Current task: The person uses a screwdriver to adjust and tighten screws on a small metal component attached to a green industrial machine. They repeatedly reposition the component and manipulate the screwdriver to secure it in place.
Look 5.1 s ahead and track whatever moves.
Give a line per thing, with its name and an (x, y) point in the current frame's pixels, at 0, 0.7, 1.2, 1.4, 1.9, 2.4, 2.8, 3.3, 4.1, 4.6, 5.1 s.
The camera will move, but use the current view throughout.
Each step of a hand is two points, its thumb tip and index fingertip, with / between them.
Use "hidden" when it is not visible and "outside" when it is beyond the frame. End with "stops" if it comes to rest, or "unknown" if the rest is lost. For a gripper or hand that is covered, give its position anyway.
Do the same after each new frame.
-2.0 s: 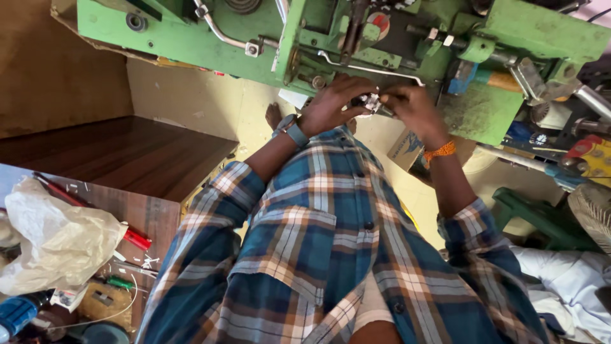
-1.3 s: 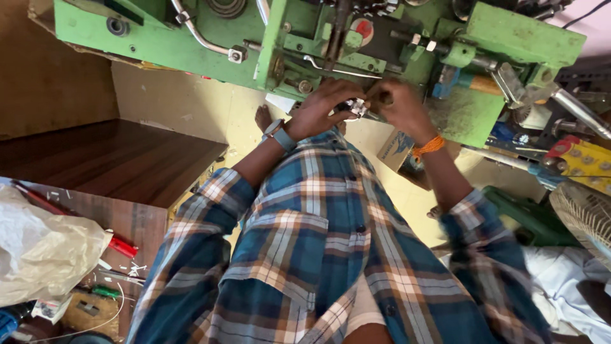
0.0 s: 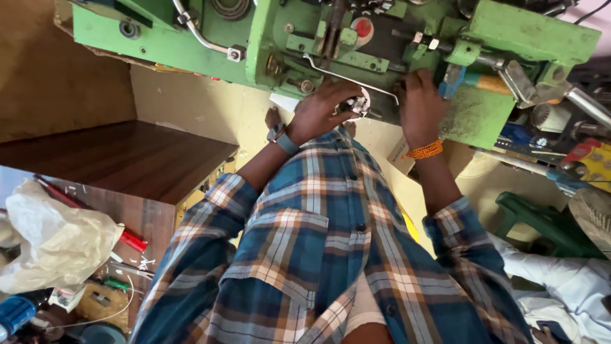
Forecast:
small round metal component: (357, 104) (378, 112) (365, 113) (364, 115) (369, 114) (367, 116) (366, 118) (377, 121) (378, 104) (369, 101) (354, 101)
thin dark screwdriver: hidden (392, 104) (382, 106) (382, 104) (386, 100) (378, 114) (380, 115) (389, 116) (389, 90) (378, 96) (367, 102)
left hand: (357, 116)/(363, 90) (371, 126)/(379, 101) (363, 125)/(369, 100) (358, 128)/(363, 103) (365, 127)/(369, 102) (367, 128)/(363, 106) (362, 129)/(364, 106) (372, 134)/(375, 109) (375, 115)/(377, 93) (367, 111)/(367, 89) (353, 113)/(350, 92)
right hand: (397, 87)/(403, 79) (385, 107)/(385, 106) (375, 111)/(374, 108) (372, 110)/(371, 105) (378, 105)/(380, 97) (375, 120)/(371, 122) (373, 124)/(369, 123) (397, 122)/(391, 121) (380, 99)/(380, 94) (391, 85)/(396, 86) (362, 108)/(358, 110)

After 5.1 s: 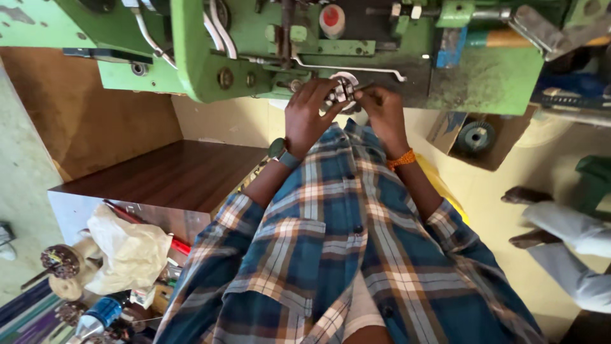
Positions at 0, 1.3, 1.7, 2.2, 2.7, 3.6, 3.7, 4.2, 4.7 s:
thin dark screwdriver: (364, 87) (369, 65) (367, 88) (357, 76) (358, 76) (363, 71) (363, 69) stops
left hand: (345, 103)/(336, 82) (343, 106)/(343, 79) (330, 110)/(351, 95) (345, 104)/(349, 87) (346, 103)/(347, 84) (349, 100)/(352, 84) (349, 99)/(352, 83) (348, 102)/(355, 83) (347, 104)/(350, 69)
right hand: (358, 95)/(356, 97) (361, 77)/(356, 63) (366, 90)/(366, 81) (385, 112)/(387, 84) (361, 101)/(368, 97) (413, 63)/(423, 56) (411, 67)/(421, 53) (432, 61)/(439, 43) (423, 50)/(425, 43)

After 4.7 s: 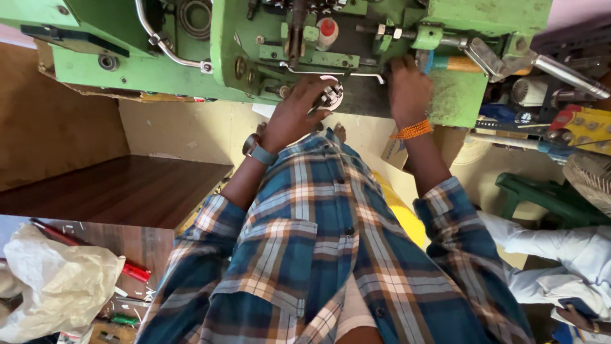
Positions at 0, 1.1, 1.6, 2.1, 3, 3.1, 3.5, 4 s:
thin dark screwdriver: (345, 76) (340, 75) (340, 75) (340, 75) (339, 89) stops
left hand: (327, 113)/(333, 79) (342, 111)/(345, 108) (336, 107)/(339, 98) (341, 115)/(340, 111) (323, 113)/(330, 92) (323, 111)/(329, 92) (327, 113)/(329, 92) (326, 115)/(332, 96)
right hand: (391, 71)/(392, 65) (362, 110)/(365, 105) (351, 108)/(351, 105) (351, 111)/(352, 106) (329, 114)/(335, 113) (330, 113)/(337, 112) (333, 114)/(338, 110) (344, 115)/(343, 111)

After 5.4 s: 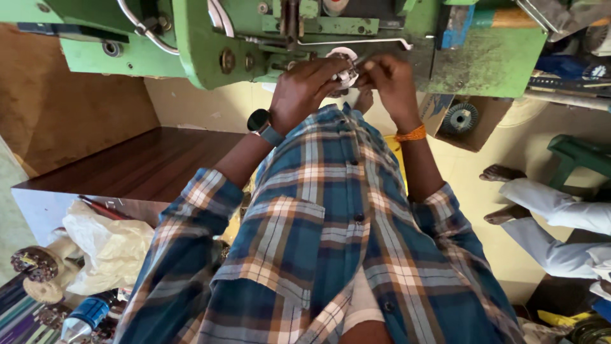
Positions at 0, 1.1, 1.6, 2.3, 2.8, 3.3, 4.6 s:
thin dark screwdriver: (362, 59) (351, 58) (355, 55) (354, 47) (355, 48) (352, 51) (359, 63)
L-shaped hex key: (432, 57) (432, 57) (432, 57) (407, 81) (398, 98) (391, 95) (367, 88)
left hand: (338, 84)/(345, 62) (356, 66)/(351, 52) (354, 62)/(355, 48) (350, 55)/(347, 39) (351, 55)/(348, 42) (349, 58)/(348, 40) (351, 92)/(350, 63)
right hand: (366, 63)/(360, 66) (416, 78)/(421, 68) (424, 72)/(416, 55) (387, 83)/(388, 79) (367, 93)/(368, 87) (360, 90)/(361, 84) (362, 81)/(363, 71)

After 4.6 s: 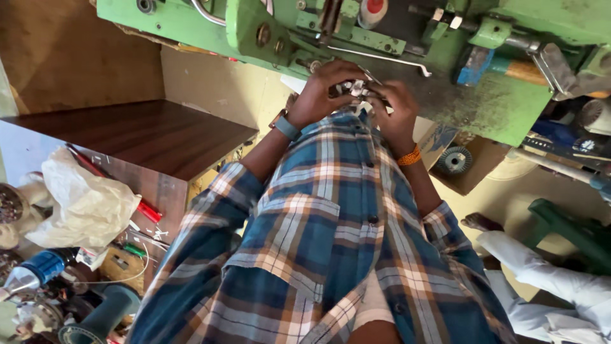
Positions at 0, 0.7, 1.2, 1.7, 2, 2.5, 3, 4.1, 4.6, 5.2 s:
small round metal component: (356, 89) (360, 90) (362, 91) (367, 89) (369, 88) (369, 88) (366, 92) (359, 93) stops
L-shaped hex key: (374, 97) (379, 99) (381, 99) (407, 96) (398, 95) (393, 99) (406, 99) (385, 101) (385, 112) (382, 108)
left hand: (358, 103)/(364, 75) (360, 103)/(367, 78) (360, 103)/(368, 80) (365, 104)/(373, 80) (366, 103)/(374, 81) (370, 103)/(377, 79) (363, 107)/(371, 85) (354, 107)/(364, 84) stops
right hand: (371, 96)/(374, 87) (374, 96)/(379, 90) (374, 97)/(378, 90) (438, 98)/(432, 90) (413, 104)/(406, 100) (390, 101)/(392, 95) (412, 105)/(413, 97) (400, 109)/(397, 111) (392, 117)/(394, 111) (392, 113)/(395, 110)

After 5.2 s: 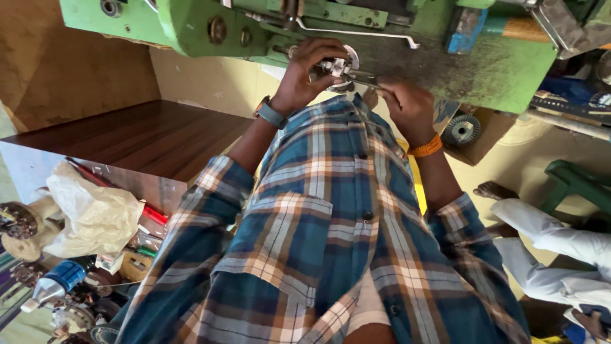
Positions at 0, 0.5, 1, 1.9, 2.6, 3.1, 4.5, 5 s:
small round metal component: (341, 68) (348, 62) (347, 65) (345, 68) (351, 65) (354, 62) hidden hidden
L-shaped hex key: (368, 85) (373, 84) (374, 84) (371, 76) (384, 73) (388, 78) hidden hidden
left hand: (341, 84)/(343, 57) (347, 80)/(350, 52) (346, 83)/(349, 57) (340, 91)/(360, 49) (348, 83)/(364, 41) (348, 75)/(355, 47) outside outside
right hand: (379, 89)/(382, 85) (385, 103)/(386, 84) (396, 75)/(385, 102) (384, 80)/(382, 83) (402, 66)/(396, 88) (438, 49)/(425, 60) outside outside

